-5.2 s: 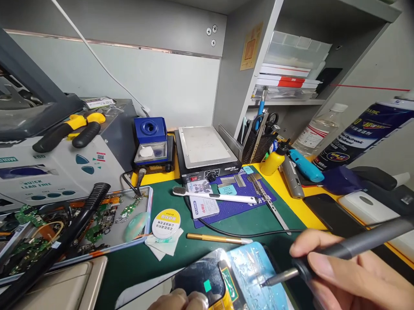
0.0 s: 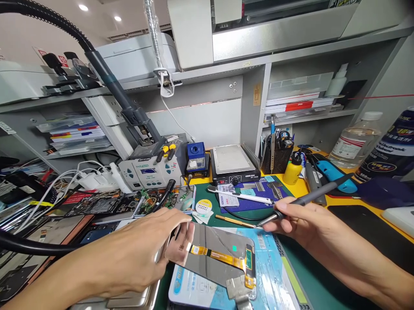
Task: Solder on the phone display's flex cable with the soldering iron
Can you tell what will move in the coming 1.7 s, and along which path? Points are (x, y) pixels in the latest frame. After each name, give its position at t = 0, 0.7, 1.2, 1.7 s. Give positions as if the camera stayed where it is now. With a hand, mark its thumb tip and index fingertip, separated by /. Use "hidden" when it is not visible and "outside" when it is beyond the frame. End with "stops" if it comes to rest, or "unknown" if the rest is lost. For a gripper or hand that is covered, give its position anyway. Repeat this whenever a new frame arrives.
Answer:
dark gray soldering iron: (304, 201) (302, 200) (301, 208) (300, 205)
phone display with orange flex cable: (213, 256) hidden hidden (224, 254)
right hand: (274, 199)/(287, 219) (276, 199)/(290, 221) (269, 229)/(287, 249) (273, 218)/(291, 239)

